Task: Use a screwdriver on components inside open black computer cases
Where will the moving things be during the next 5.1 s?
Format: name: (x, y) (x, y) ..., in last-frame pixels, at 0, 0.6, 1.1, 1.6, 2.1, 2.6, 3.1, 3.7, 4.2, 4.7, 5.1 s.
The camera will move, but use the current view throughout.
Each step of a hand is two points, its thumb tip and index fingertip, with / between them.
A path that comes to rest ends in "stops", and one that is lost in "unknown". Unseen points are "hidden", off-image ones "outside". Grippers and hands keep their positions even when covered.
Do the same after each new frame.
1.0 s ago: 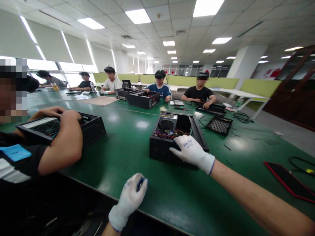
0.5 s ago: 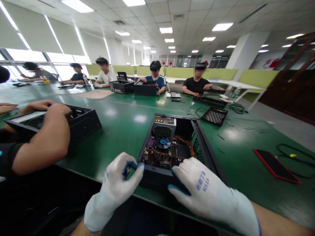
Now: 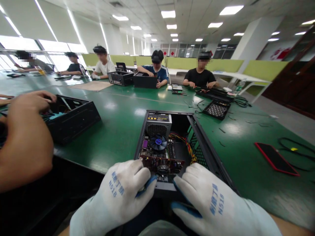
black computer case with dark motherboard and blue-label fan: (177, 152) (174, 157) stops
CPU cooler fan with blue label: (158, 142) (158, 142) (155, 144) (152, 144) (152, 144) (152, 144) (152, 144) (152, 144) (153, 145) (154, 144) (173, 139)
right hand: (177, 206)/(174, 187) (164, 156)/(168, 149) (166, 153)/(168, 148) (176, 161)/(169, 164) (177, 159)/(177, 161) (180, 161)/(180, 162) (180, 157)/(181, 156) (180, 162)/(179, 163) (168, 155)/(168, 149) (165, 153)/(162, 152) (180, 145)/(180, 146)

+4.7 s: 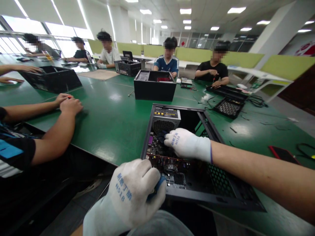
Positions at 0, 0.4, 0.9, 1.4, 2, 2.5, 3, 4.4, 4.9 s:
black computer case with dark motherboard and blue-label fan: (186, 156) (186, 155) (186, 154) (187, 157) (187, 157) (187, 157) (187, 157) (183, 155) (162, 144)
CPU cooler fan with blue label: (165, 138) (186, 135) (186, 131) (187, 133) (186, 132) (183, 132) (181, 132) (175, 131) (175, 131)
left hand: (160, 178)/(154, 187) (161, 178)/(155, 186) (159, 178)/(155, 187) (174, 144)/(171, 140) (161, 148)/(167, 138) (163, 147)/(166, 141) (163, 146)/(166, 141) (178, 144)/(175, 136) (169, 167)/(164, 167)
right hand: (173, 148)/(170, 147) (190, 142)/(189, 142) (183, 130)/(186, 128) (197, 129)/(196, 127) (197, 132)/(195, 128) (197, 133)/(196, 129) (197, 133)/(196, 129) (210, 135)/(211, 119) (193, 131)/(189, 120)

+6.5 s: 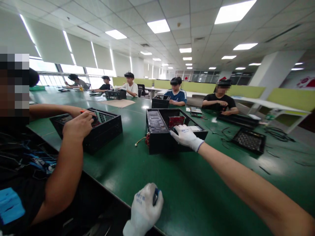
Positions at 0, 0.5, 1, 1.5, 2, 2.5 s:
black computer case with blue motherboard and orange cables: (173, 130) (179, 155) (181, 160) (187, 159) (190, 160) (192, 164)
left hand: (158, 190)/(157, 192) (160, 200)/(158, 200) (160, 211)/(156, 214) (169, 205)/(165, 207) (146, 168)/(145, 160) (141, 148)/(137, 149)
right hand: (169, 131)/(174, 129) (210, 163)/(209, 164) (216, 167)/(216, 168) (198, 209)/(203, 201) (238, 216)/(231, 202) (259, 223)/(248, 204)

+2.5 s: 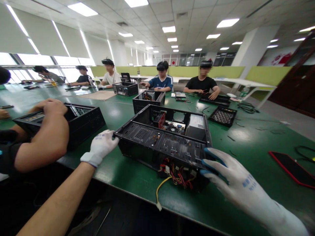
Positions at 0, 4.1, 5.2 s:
black computer case with blue motherboard and orange cables: (165, 141) (179, 166) (177, 169)
small black CPU cooler fan: (179, 127) (179, 127) (163, 146)
left hand: (119, 135)/(116, 136) (202, 218)/(185, 210) (172, 181)/(171, 168)
right hand: (208, 174)/(204, 163) (213, 140)/(213, 141) (165, 154)/(165, 142)

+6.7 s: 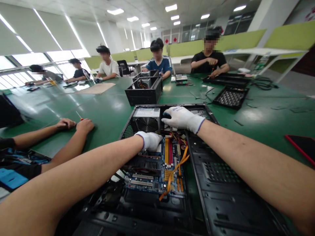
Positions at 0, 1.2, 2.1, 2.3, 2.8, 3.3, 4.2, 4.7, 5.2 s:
black computer case with blue motherboard and orange cables: (173, 167) (173, 167) (173, 167) (173, 167) (173, 167) (148, 158) (111, 146) (87, 134) (73, 119)
left hand: (159, 151)/(160, 144) (156, 151)/(158, 144) (155, 153)/(159, 144) (156, 153)/(159, 144) (160, 147)/(161, 136) (160, 158)/(155, 160) (92, 193)/(96, 194) (134, 164)/(136, 163) (135, 163)/(135, 165)

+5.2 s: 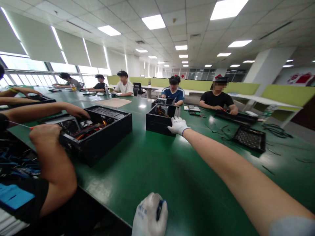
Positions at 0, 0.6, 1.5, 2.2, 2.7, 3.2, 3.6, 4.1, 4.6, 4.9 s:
black computer case with dark motherboard and green RAM: (163, 119) (163, 121) (204, 179) (235, 221) (234, 222) (238, 229) stops
round CPU cooler fan with green logo: hidden hidden (200, 194) (200, 194) (200, 194) (190, 188) (192, 187) (192, 188) (192, 187) (195, 185)
left hand: (163, 202)/(162, 205) (161, 200)/(161, 202) (158, 207)/(157, 211) outside stops
right hand: (169, 126)/(171, 121) (169, 124)/(171, 120) outside/(247, 232) outside outside (200, 200)/(201, 202) (201, 206)/(199, 204) (203, 208)/(201, 206) (199, 207)/(199, 208) (205, 208)/(202, 206)

